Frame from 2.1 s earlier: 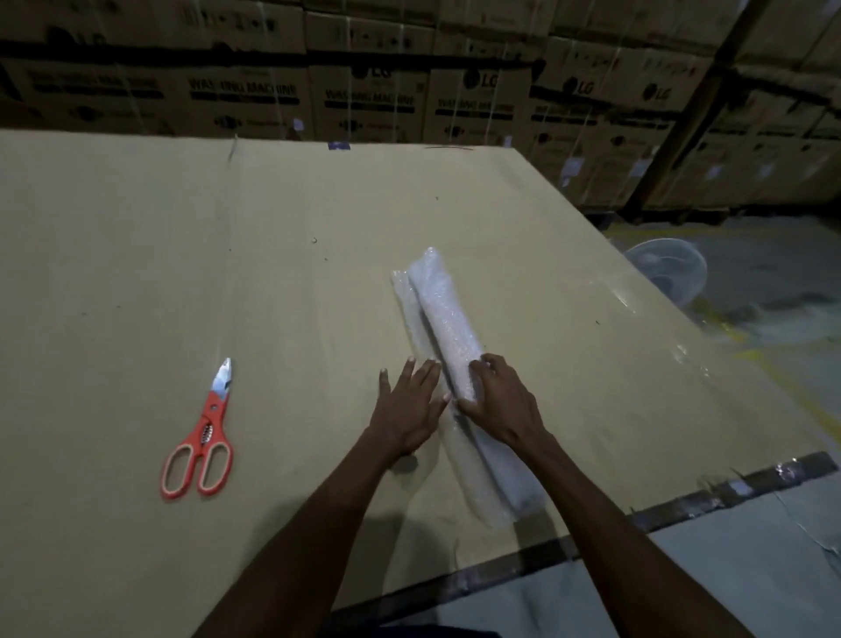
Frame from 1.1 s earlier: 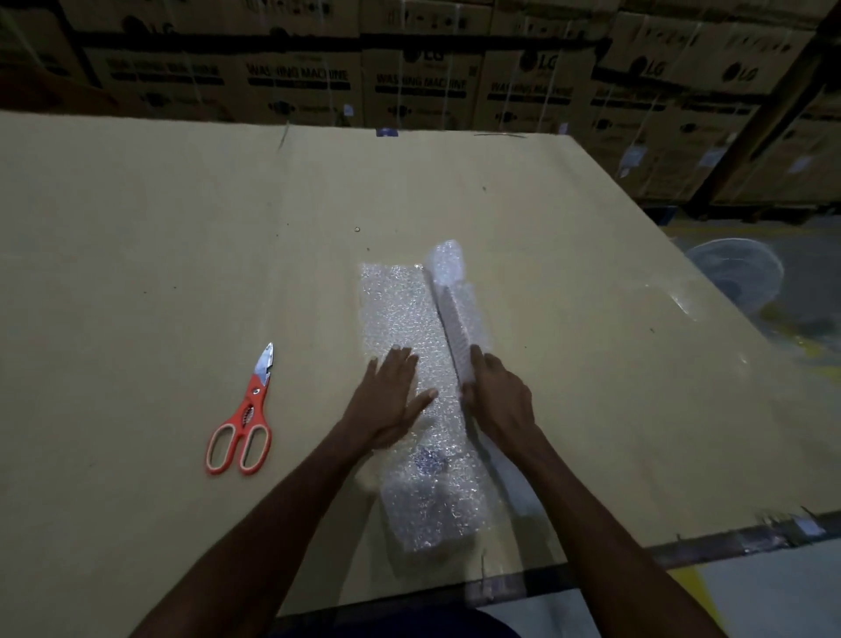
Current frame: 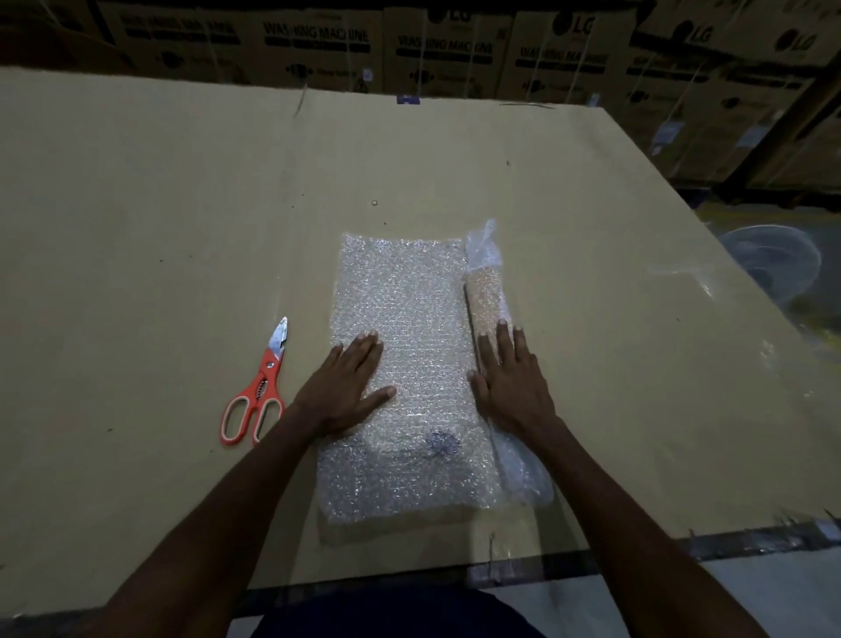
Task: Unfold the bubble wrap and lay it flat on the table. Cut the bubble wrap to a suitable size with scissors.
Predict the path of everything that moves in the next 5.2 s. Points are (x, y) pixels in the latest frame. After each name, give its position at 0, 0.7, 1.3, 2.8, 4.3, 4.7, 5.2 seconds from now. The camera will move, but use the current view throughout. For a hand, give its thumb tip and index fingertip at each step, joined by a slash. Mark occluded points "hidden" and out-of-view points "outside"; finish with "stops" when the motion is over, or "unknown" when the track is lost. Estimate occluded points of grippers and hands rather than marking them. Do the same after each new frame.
orange-handled scissors: (264, 381) (264, 381) (259, 385) outside (437, 595) (435, 583) (433, 577)
left hand: (391, 388)/(379, 340) (236, 381)/(232, 354) (191, 409)/(195, 375) (383, 476)/(358, 415) stops
right hand: (473, 369)/(487, 332) (320, 394)/(338, 368) (231, 412)/(268, 397) outside (408, 618)/outside (407, 598)/(414, 633) (405, 588)/(413, 626)

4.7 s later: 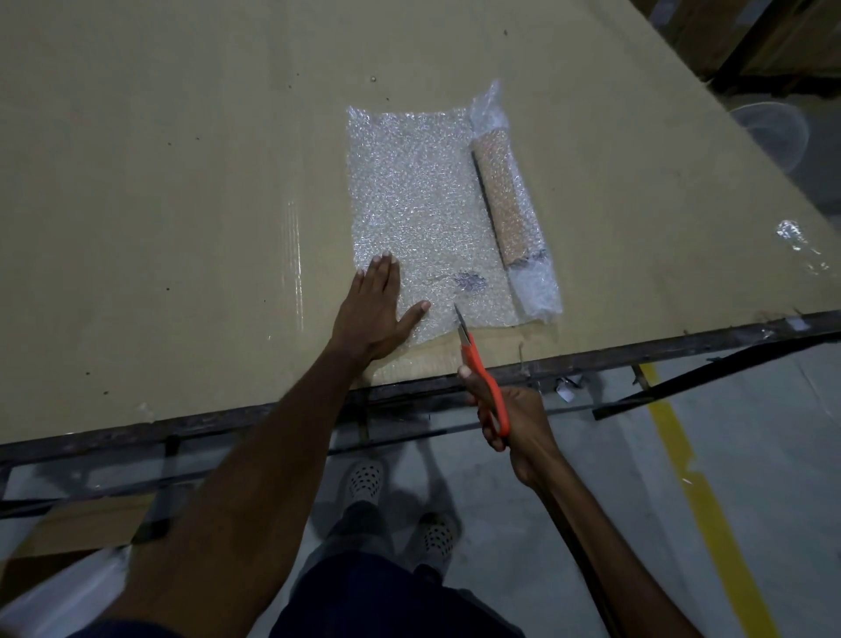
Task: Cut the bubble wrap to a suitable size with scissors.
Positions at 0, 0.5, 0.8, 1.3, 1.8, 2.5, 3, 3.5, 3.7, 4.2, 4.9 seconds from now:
orange-handled scissors: (480, 368) (478, 363) (474, 346) (473, 337) (468, 317) (466, 307) (465, 304) (461, 290) (458, 284) (455, 279) (449, 265)
left hand: (424, 304)/(392, 261) (423, 304)/(392, 261) (423, 304)/(392, 261) (424, 304)/(392, 260) (424, 303)/(392, 260) (425, 305)/(392, 261) (414, 265)/(386, 248) (418, 219)/(395, 217) (410, 231)/(388, 207) (411, 240)/(387, 208) (410, 242)/(386, 208)
right hand: (461, 371)/(466, 404) (459, 363)/(466, 396) (454, 344)/(456, 369) (452, 331)/(459, 370) (447, 311)/(454, 349) (444, 301)/(457, 337) (443, 300)/(457, 336) (441, 281)/(452, 321) (437, 273)/(447, 314) (432, 270)/(446, 311) (429, 253)/(438, 294)

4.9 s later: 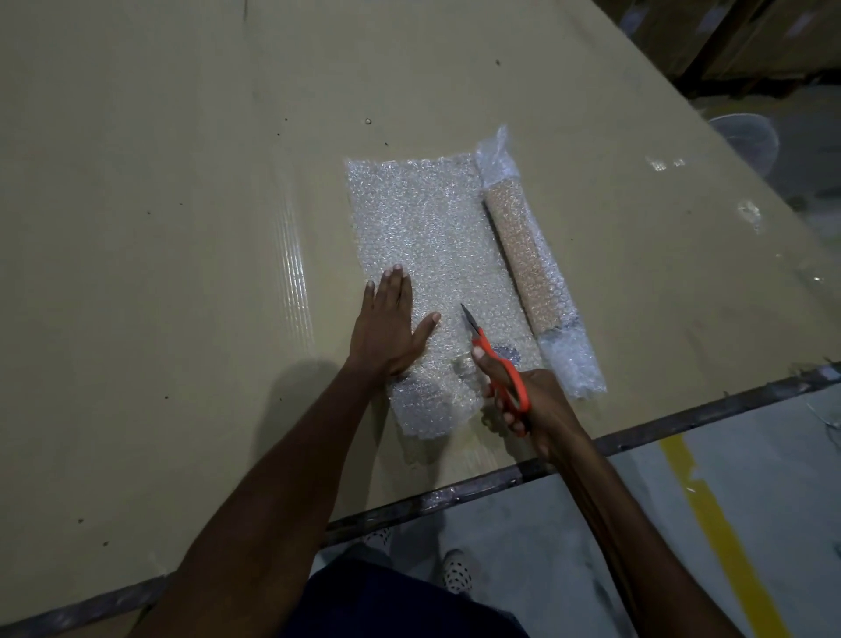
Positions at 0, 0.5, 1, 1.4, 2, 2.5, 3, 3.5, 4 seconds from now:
orange-handled scissors: (491, 355) (488, 350) (496, 343) (495, 337) (480, 326) (478, 316) (471, 299) (464, 286) (456, 274)
left hand: (434, 315)/(402, 275) (433, 315)/(403, 276) (435, 316)/(402, 276) (432, 278)/(401, 241) (424, 278)/(398, 243) stops
right hand: (474, 351)/(483, 390) (470, 346)/(480, 384) (475, 337)/(487, 375) (475, 334)/(486, 371) (462, 320)/(471, 360) (460, 309)/(466, 352) (453, 291)/(460, 335) (445, 278)/(456, 322) (437, 266)/(451, 309)

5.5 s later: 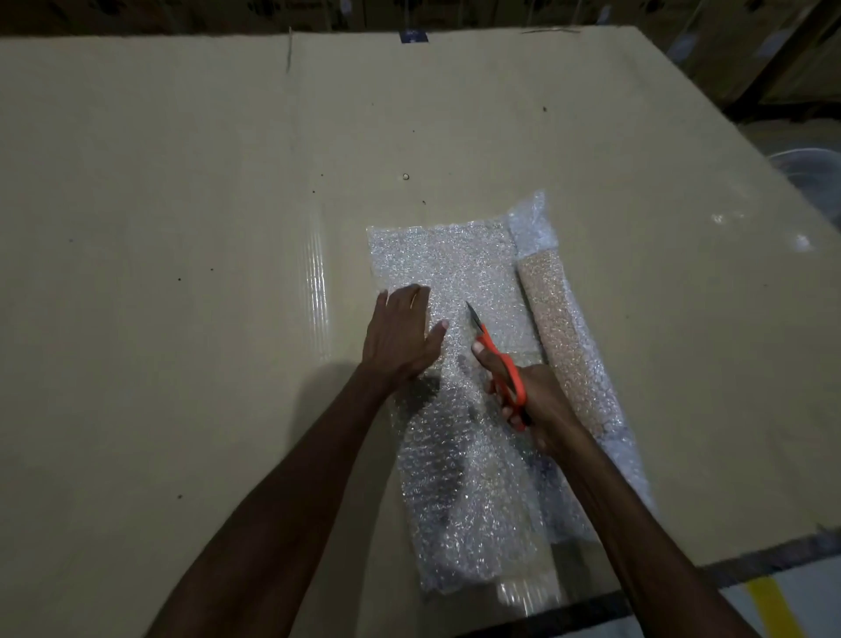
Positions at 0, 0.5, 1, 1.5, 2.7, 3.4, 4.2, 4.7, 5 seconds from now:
orange-handled scissors: (494, 353) (492, 349) (486, 339) (482, 340) (473, 316) (473, 320) (468, 310) (464, 302) (460, 296)
left hand: (444, 322)/(424, 288) (442, 305)/(422, 271) (442, 306)/(422, 271) (442, 306)/(421, 271) (433, 296)/(413, 260) (432, 296)/(413, 260) (433, 297)/(413, 263) stops
right hand: (475, 345)/(483, 389) (470, 343)/(482, 381) (466, 334)/(476, 374) (463, 335)/(473, 380) (453, 310)/(465, 354) (456, 318)/(466, 357) (449, 305)/(459, 343) (445, 296)/(455, 336) (440, 290)/(452, 326)

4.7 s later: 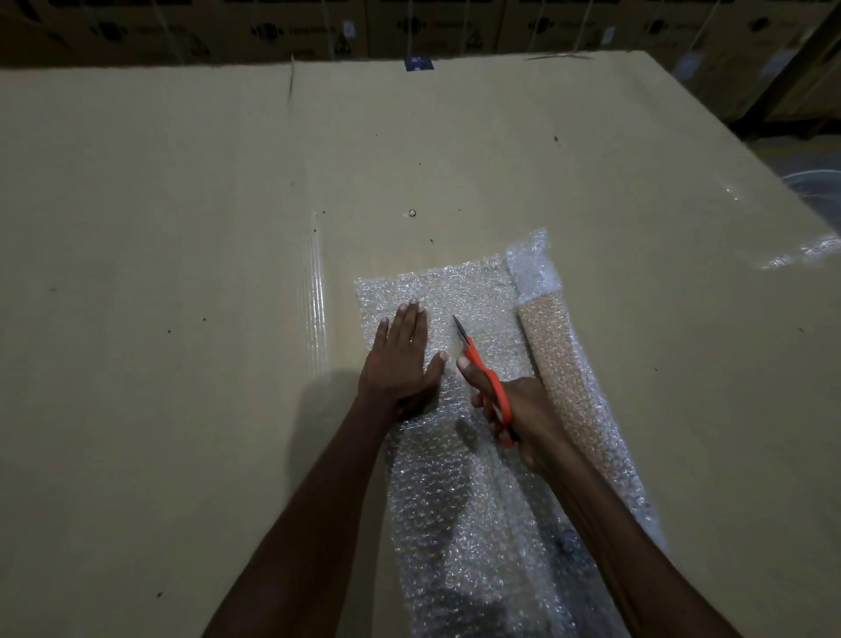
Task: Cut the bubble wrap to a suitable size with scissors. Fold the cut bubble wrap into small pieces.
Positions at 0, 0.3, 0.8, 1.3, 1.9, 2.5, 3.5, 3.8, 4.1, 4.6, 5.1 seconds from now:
orange-handled scissors: (481, 367) (476, 359) (473, 349) (472, 337) (465, 324) (461, 312) (469, 375) (460, 384) (459, 388) (468, 393) (468, 393)
bubble wrap strip: hidden hidden hidden hidden hidden hidden (388, 474) (388, 503) (393, 513) (330, 502) (259, 471)
left hand: (443, 354)/(420, 314) (444, 355)/(420, 315) (443, 355)/(418, 321) (441, 358)/(419, 321) (439, 359)/(418, 320) (440, 360)/(418, 321) (389, 377)/(367, 327) (403, 461)/(376, 421) (430, 566)/(393, 515) (347, 568)/(324, 514) (256, 581)/(250, 526)
right hand: (460, 361)/(472, 404) (454, 353)/(468, 392) (451, 341)/(466, 381) (450, 329)/(463, 368) (442, 314)/(456, 352) (438, 301)/(450, 340) (468, 396)/(487, 421) (468, 421)/(481, 414) (478, 449)/(482, 446) (384, 582)/(390, 532) (300, 565)/(323, 501)

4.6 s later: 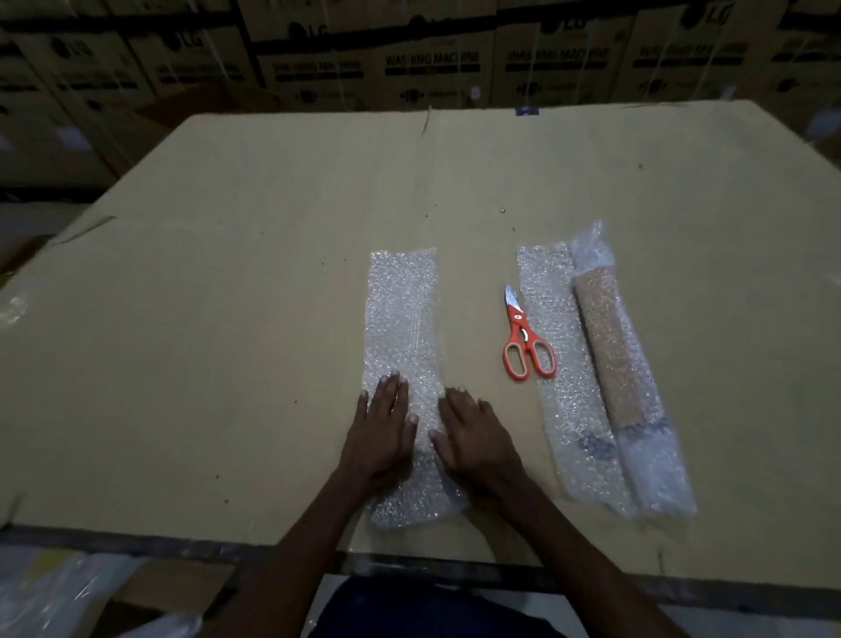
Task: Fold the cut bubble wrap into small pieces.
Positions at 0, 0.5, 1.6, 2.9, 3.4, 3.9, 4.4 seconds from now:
bubble wrap strip: (409, 375) (366, 346) (338, 375) (378, 310) (375, 307) (380, 312) (366, 295)
left hand: (412, 418)/(402, 391) (352, 412)/(352, 386) (315, 479)/(316, 479) (359, 263)/(354, 249) (361, 274)/(364, 258) (369, 296)/(370, 280) (351, 345)/(354, 326)
right hand: (437, 434)/(446, 412) (381, 409)/(402, 384) (353, 467)/(371, 473) (404, 257)/(404, 253) (379, 268)/(394, 251) (375, 288)/(397, 264) (366, 331)/(376, 319)

